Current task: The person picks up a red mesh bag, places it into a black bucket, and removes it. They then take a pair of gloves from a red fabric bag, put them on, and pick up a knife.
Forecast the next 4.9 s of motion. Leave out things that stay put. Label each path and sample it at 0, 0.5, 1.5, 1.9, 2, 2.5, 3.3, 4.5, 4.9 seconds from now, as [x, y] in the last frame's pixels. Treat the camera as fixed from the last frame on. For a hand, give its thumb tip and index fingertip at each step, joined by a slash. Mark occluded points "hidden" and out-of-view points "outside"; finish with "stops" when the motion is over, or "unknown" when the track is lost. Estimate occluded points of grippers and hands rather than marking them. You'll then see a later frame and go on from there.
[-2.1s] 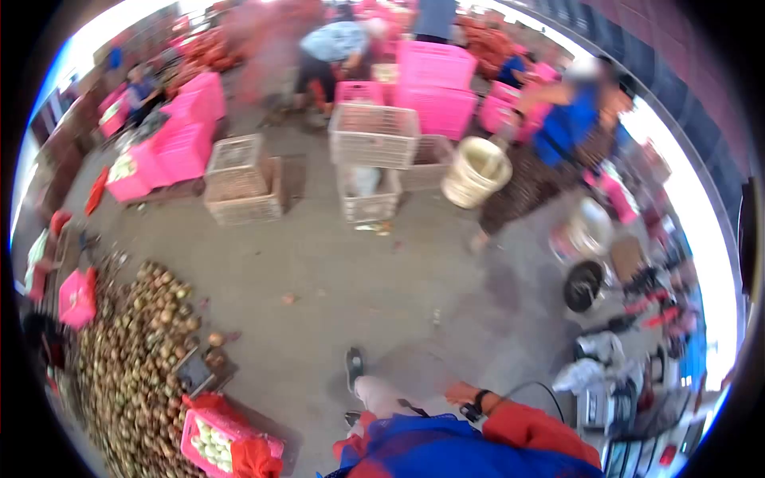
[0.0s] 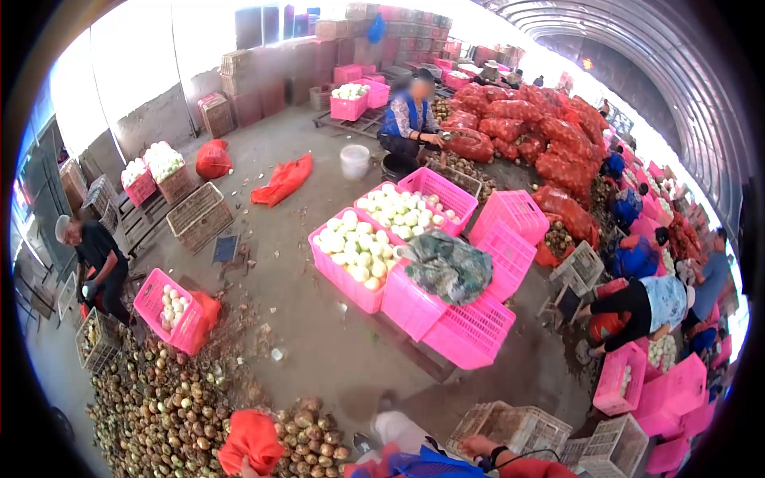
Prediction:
red mesh bag: hidden [241, 374] [209, 209] [224, 168] [231, 159] [259, 125] [306, 95] [359, 88] [363, 86]
right hand: [460, 440]/[457, 443] [401, 318]/[399, 321] [322, 199]/[323, 206] [320, 160]/[319, 164] [320, 163]/[319, 167] [325, 156]/[327, 160] [354, 92]/[355, 95] [402, 58]/[402, 61] [410, 54]/[411, 56]

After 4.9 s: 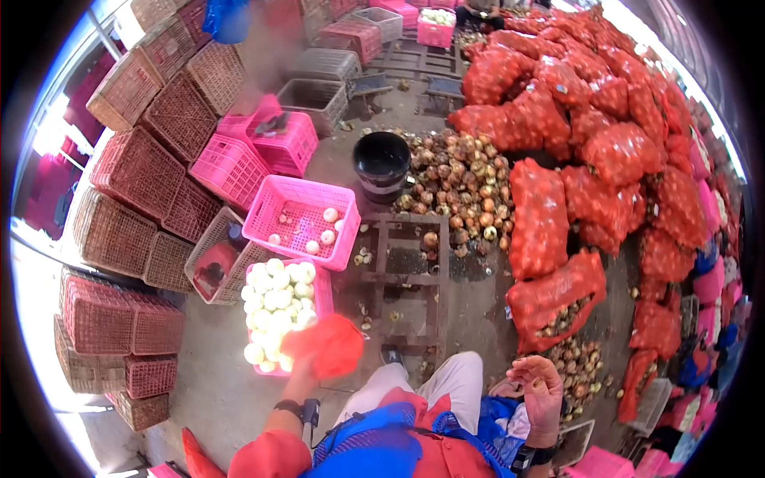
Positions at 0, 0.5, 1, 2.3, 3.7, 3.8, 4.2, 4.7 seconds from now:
red mesh bag: [323, 371] [326, 342] [349, 305] [299, 176] [272, 93] [264, 90] [248, 94] [277, 110]
right hand: [537, 376]/[528, 358] [523, 233]/[507, 225] [551, 162]/[538, 161] [455, 72]/[447, 76] [357, 17]/[353, 19] [355, 14]/[351, 18] [325, 6]/[319, 11] [280, 53]/[270, 60]

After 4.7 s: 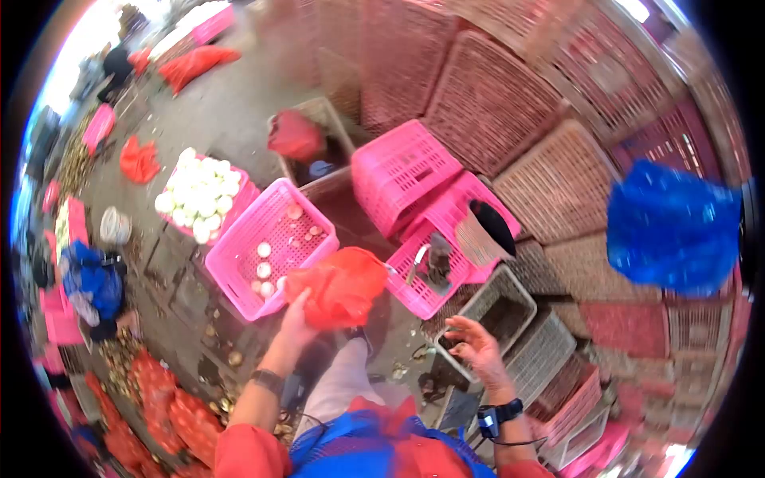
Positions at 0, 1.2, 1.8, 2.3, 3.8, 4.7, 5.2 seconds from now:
red mesh bag: [338, 287] [286, 405] [274, 410] [263, 406] [293, 460] [275, 412] [284, 427]
left hand: [308, 285]/[324, 280] [306, 417]/[308, 408] [306, 434]/[305, 421] [312, 427]/[311, 421] outside/[315, 473] [312, 421]/[306, 409] [308, 460]/[305, 453]
right hand: [456, 345]/[456, 316] [270, 381]/[260, 384] [250, 368]/[251, 372] [236, 393]/[229, 394] [296, 455]/[295, 462] [243, 397]/[249, 404] [262, 372]/[241, 363]

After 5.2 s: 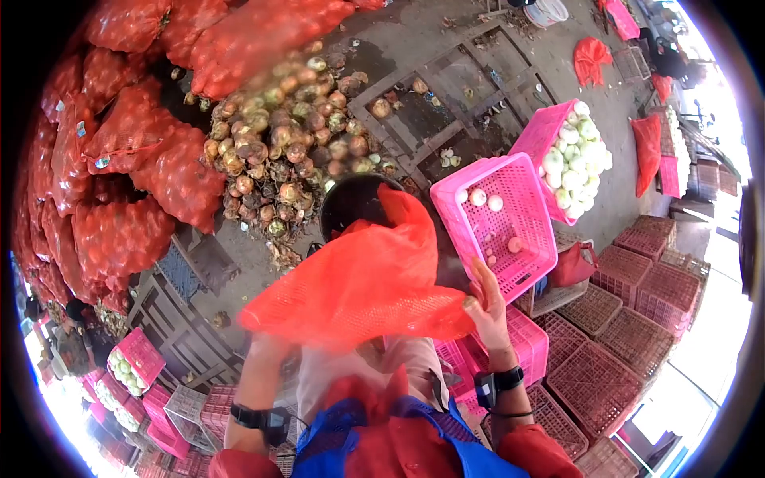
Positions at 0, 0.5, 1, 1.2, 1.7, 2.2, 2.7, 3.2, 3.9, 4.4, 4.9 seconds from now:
red mesh bag: [365, 287] [321, 266] [313, 259] [314, 251] [402, 241] [388, 226] [382, 220] [352, 236] [371, 244] [361, 214] [365, 213]
left hand: [295, 305]/[299, 286] [269, 298]/[275, 285] [278, 278]/[287, 272] [284, 272]/[286, 266] [361, 275]/[377, 265] [337, 262]/[301, 241] [327, 235]/[349, 234] [294, 235]/[312, 230] [345, 257]/[345, 262] [315, 198]/[321, 190] [318, 202]/[321, 201]
right hand: [466, 298]/[478, 259] [368, 237]/[388, 219] [340, 221]/[349, 221] [350, 208]/[357, 201] [447, 252]/[445, 243] [441, 250]/[445, 230] [394, 286]/[383, 272] [383, 233]/[383, 226] [421, 241]/[431, 228] [413, 205]/[407, 196] [409, 191]/[409, 193]

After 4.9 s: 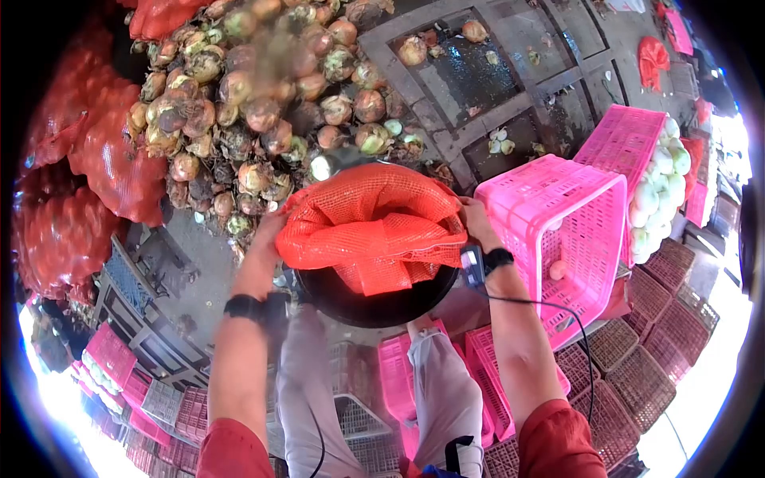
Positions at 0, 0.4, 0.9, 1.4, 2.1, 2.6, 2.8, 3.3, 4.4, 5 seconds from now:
red mesh bag: [373, 227] [373, 232] [369, 246] [366, 254] [377, 240] [375, 243] [375, 243] [372, 242] [377, 243] [458, 278]
black bucket: [375, 275] [375, 275] [375, 275] [375, 275] hidden hidden hidden hidden [377, 252] [401, 250]
left hand: [294, 203]/[301, 201] [283, 242]/[286, 236] [273, 278]/[294, 266] [282, 308]/[293, 288] [314, 279]/[315, 268] [266, 254]/[271, 248] [252, 236]/[261, 223] [227, 258]/[230, 241] [300, 250]/[299, 236] [348, 230]/[346, 183]
right hand: [449, 195]/[446, 196] [463, 252]/[463, 242] [464, 274]/[461, 261] [451, 314]/[450, 291] [425, 278]/[425, 267] [477, 275]/[477, 268] [453, 290]/[449, 272] [376, 175]/[368, 185] [455, 230]/[460, 221] [527, 370]/[523, 354]

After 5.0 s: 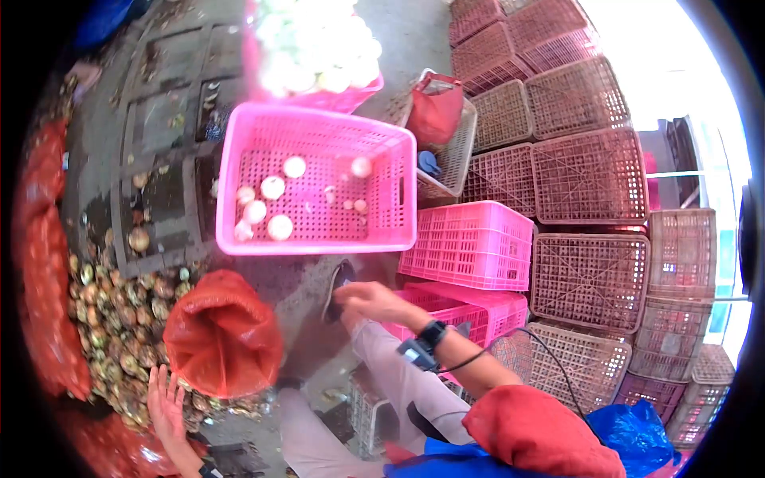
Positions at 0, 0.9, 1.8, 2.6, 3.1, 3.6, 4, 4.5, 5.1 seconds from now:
red fabric bag: [435, 112] [435, 112] [435, 112] [454, 95] [508, 76] [512, 112] [546, 227] [576, 260] [560, 250]
left hand: [160, 381]/[154, 364] [184, 256]/[184, 254] [306, 181]/[295, 184] [376, 139]/[361, 147] [460, 73]/[440, 64] [479, 101]/[493, 73] [525, 182]/[546, 169] [593, 225]/[600, 223] [574, 251]/[579, 250]
right hand: [348, 298]/[338, 290] [510, 211]/[504, 206] [481, 112]/[479, 99] [486, 96]/[486, 93] [558, 84]/[563, 79] [600, 157]/[600, 147] [613, 257]/[614, 253] [637, 296]/[643, 291] [603, 300]/[606, 289]

